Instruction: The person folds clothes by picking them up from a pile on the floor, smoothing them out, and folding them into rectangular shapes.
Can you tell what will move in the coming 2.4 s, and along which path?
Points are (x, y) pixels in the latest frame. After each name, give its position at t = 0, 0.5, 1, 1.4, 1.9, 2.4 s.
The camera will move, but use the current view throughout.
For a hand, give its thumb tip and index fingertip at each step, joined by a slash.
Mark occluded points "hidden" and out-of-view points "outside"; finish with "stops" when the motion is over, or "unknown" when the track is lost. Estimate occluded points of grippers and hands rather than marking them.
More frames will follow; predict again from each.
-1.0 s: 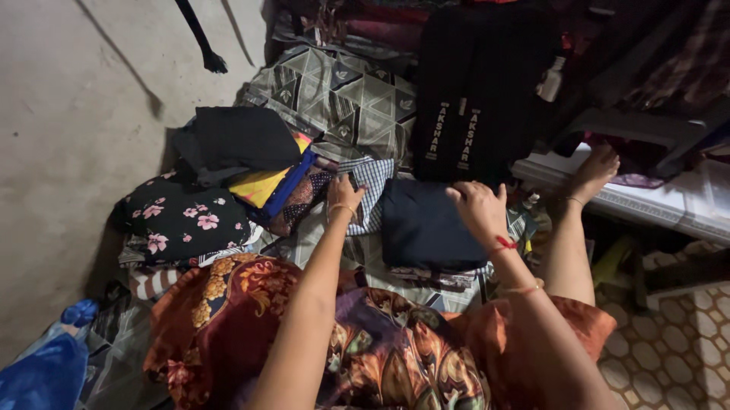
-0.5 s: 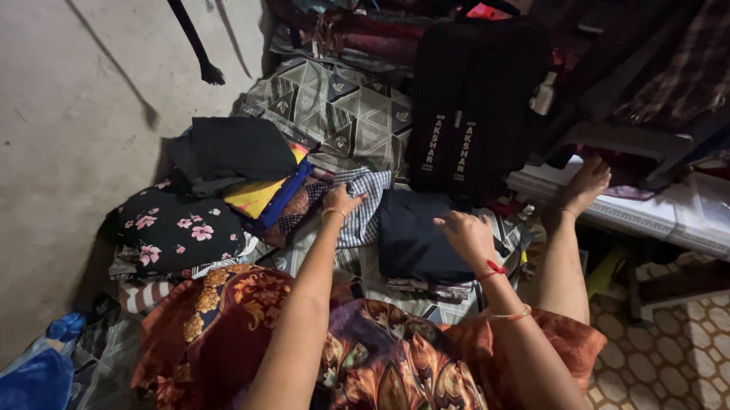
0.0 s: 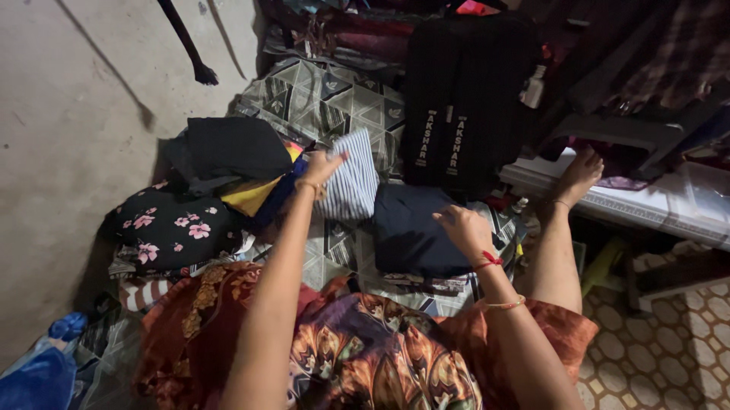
blue and white checked garment: (348, 177) (425, 199) (429, 228) (424, 228) (452, 231) (447, 227)
left hand: (351, 153)/(333, 162) (480, 222)/(472, 201) (365, 202)/(363, 201) (364, 207)/(354, 212) (385, 207)/(370, 198) (472, 252)/(469, 228)
right hand: (434, 217)/(445, 213) (501, 200)/(468, 202) (492, 208)/(481, 222) (481, 227)/(489, 231) (521, 225)/(528, 224) (512, 221)/(514, 225)

